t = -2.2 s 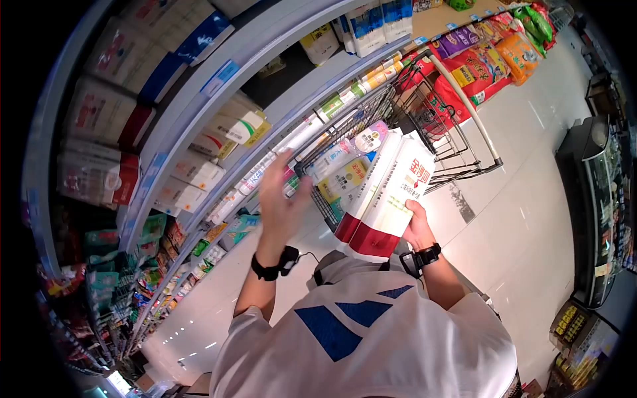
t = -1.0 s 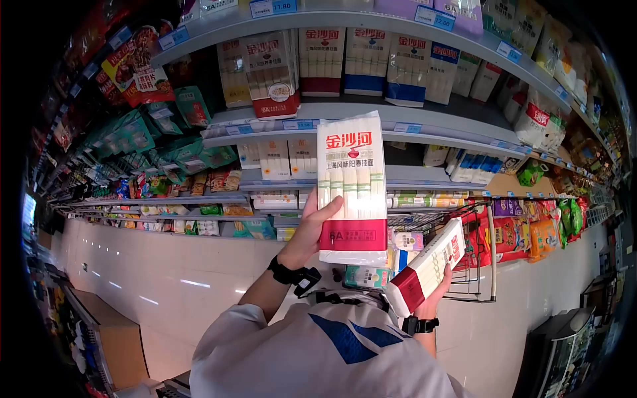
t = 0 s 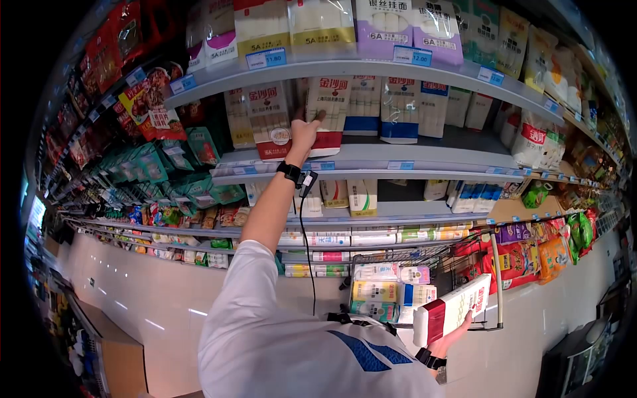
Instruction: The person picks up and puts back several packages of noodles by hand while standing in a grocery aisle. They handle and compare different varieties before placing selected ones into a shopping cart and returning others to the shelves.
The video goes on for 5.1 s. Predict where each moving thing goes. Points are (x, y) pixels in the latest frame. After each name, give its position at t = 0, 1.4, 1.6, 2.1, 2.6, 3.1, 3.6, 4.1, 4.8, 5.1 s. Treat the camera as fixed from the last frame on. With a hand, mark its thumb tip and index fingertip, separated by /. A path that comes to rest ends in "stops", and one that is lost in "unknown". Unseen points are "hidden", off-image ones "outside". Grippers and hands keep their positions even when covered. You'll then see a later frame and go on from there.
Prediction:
white noodle pack with dark red bottom band: (453, 309) (425, 287) (405, 275) (351, 155) (330, 118) (316, 116) (315, 110) (316, 117) stops
left hand: (322, 117)/(313, 107) (410, 276)/(410, 257) (403, 273)/(403, 254) (341, 169)/(329, 149) (325, 113)/(318, 104) (319, 116)/(299, 113) (340, 126)/(314, 123) (356, 259)/(356, 248) (334, 318)/(331, 315) (331, 330)/(327, 331)
right hand: (472, 309)/(463, 294) (443, 284)/(434, 272) (415, 274)/(417, 262) (401, 282)/(408, 267) (406, 292)/(414, 279) (406, 296)/(413, 283) (409, 303)/(417, 291) (426, 319)/(433, 314) (412, 289)/(413, 283) (407, 286)/(405, 283)

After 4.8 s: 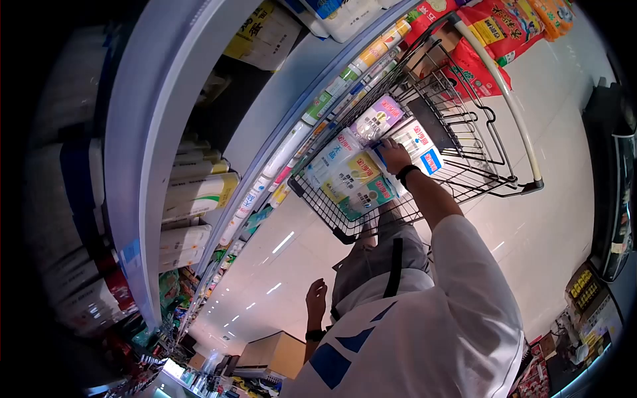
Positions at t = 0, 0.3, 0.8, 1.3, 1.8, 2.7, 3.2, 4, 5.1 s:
white noodle pack with blue bottom band: hidden hidden hidden hidden (322, 239) outside outside outside (49, 215)
white noodle pack with blue bottom band: (403, 142) (403, 142) (402, 141) (386, 145) (323, 212) (231, 380) (267, 386) (251, 387) (266, 385)
left hand: (325, 283)/(322, 277) (333, 290)/(333, 288) (335, 279)/(336, 278) (332, 279)/(330, 275) (325, 282)/(323, 275) (238, 393)/(224, 373) (247, 394)/(244, 378) (236, 387)/(227, 375) (266, 386)/(255, 381)
right hand: (386, 156)/(380, 146) (378, 146)/(373, 143) (375, 144)/(375, 143) (381, 159)/(364, 145) (337, 222)/(329, 200) outside/(280, 380) outside/(272, 377) outside/(272, 382) (38, 199)/(40, 157)

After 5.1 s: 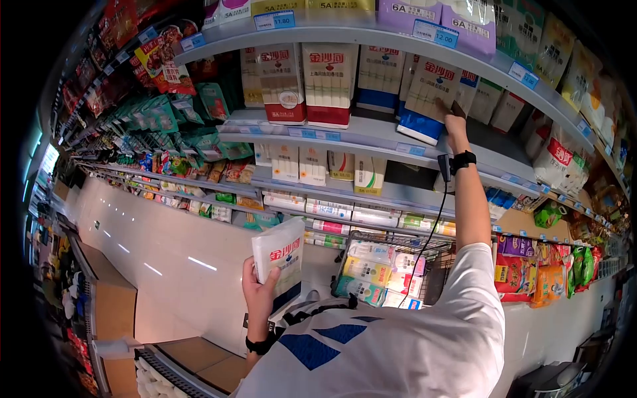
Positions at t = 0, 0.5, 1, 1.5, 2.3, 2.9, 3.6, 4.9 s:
white noodle pack with blue bottom band: (280, 265) (290, 252) (307, 210) (390, 93) (381, 85) stops
left hand: (278, 266)/(265, 254) (283, 255)/(272, 240) (278, 243)/(269, 223) (273, 275)/(269, 260) (279, 274)/(275, 256) (294, 274)/(300, 258) (321, 286)/(328, 273) (400, 307)/(404, 295)
right hand: (439, 97)/(441, 94) (377, 155)/(380, 138) (316, 224)/(329, 202) (394, 93)/(409, 84) (385, 106)/(396, 96) (377, 273)/(380, 267) (419, 314)/(426, 311) (421, 327)/(424, 331)

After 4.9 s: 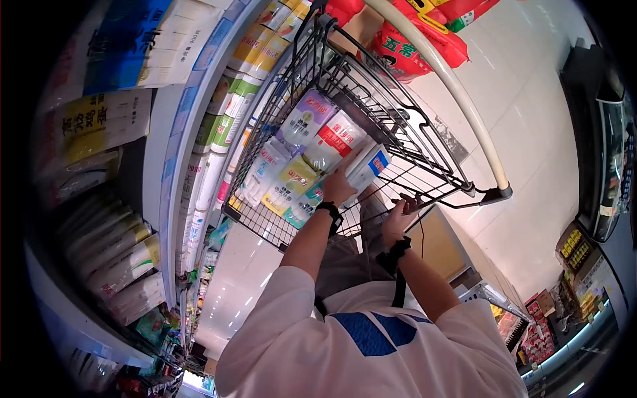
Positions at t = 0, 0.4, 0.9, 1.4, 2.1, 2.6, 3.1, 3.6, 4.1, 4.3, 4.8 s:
white noodle pack with blue top label: (367, 168) (330, 221) (246, 336) (233, 366) (219, 393) hidden hidden hidden hidden hidden hidden
white noodle pack with blue top label: (358, 159) (319, 209) (230, 328) (226, 359) (215, 372) (231, 381) (240, 376) (239, 379) outside outside hidden
left hand: (356, 190)/(343, 166) (319, 241)/(303, 218) (253, 351)/(233, 336) (231, 357)/(232, 346) (227, 378)/(223, 373) (244, 388)/(239, 384) (253, 384)/(251, 380) (251, 387)/(249, 383) outside outside (253, 390)/(242, 383)
right hand: (403, 197)/(414, 192) (400, 190)/(413, 185) (252, 340)/(245, 320) (231, 374)/(221, 358) (219, 387)/(199, 371) unknown

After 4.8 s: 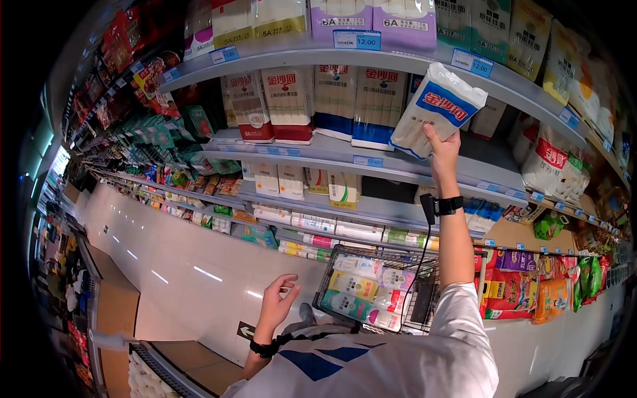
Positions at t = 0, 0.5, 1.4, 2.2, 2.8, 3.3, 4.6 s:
white noodle pack with blue top label: (436, 112) (424, 118) hidden hidden hidden hidden (423, 122)
white salt-free noodle pack with light blue lettering: (358, 266) (358, 266) (358, 266) (358, 266) (370, 261) (366, 261) (283, 287)
left hand: (300, 286)/(297, 275) (292, 290)/(290, 281) (294, 304)/(298, 291) (310, 312)/(310, 302) (292, 334)/(289, 333) (295, 335)/(293, 334) (297, 306)/(304, 274)
right hand: (426, 124)/(435, 114) (422, 114)/(430, 110) (396, 334)/(401, 330) (382, 312)/(386, 309) (367, 264)/(370, 267) (368, 264)/(374, 270) (298, 287)/(315, 268)

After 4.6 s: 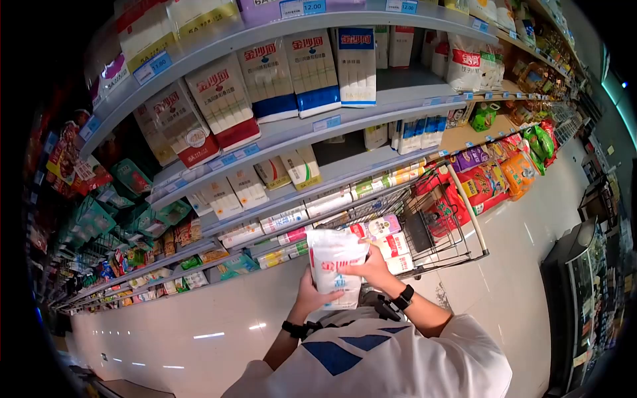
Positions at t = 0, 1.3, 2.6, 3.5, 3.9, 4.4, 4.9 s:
white noodle pack with red top label: (312, 261) (302, 276) (362, 266) (475, 110) (430, 52) (435, 67) (435, 66)
white salt-free noodle pack with light blue lettering: (338, 271) (350, 265) (424, 239) (486, 229) (500, 235) (492, 233) (473, 206)
left hand: (342, 290)/(325, 259) (287, 265)/(296, 258) (362, 263)/(343, 254) (449, 106)/(437, 102) (418, 45)/(409, 37) (418, 55)/(415, 54) (462, 218)/(456, 208)
right hand: (340, 267)/(341, 242) (365, 247)/(347, 246) (432, 237)/(419, 220) (490, 237)/(482, 222) (505, 244)/(498, 233) (498, 243)/(493, 233) (477, 218)/(474, 203)

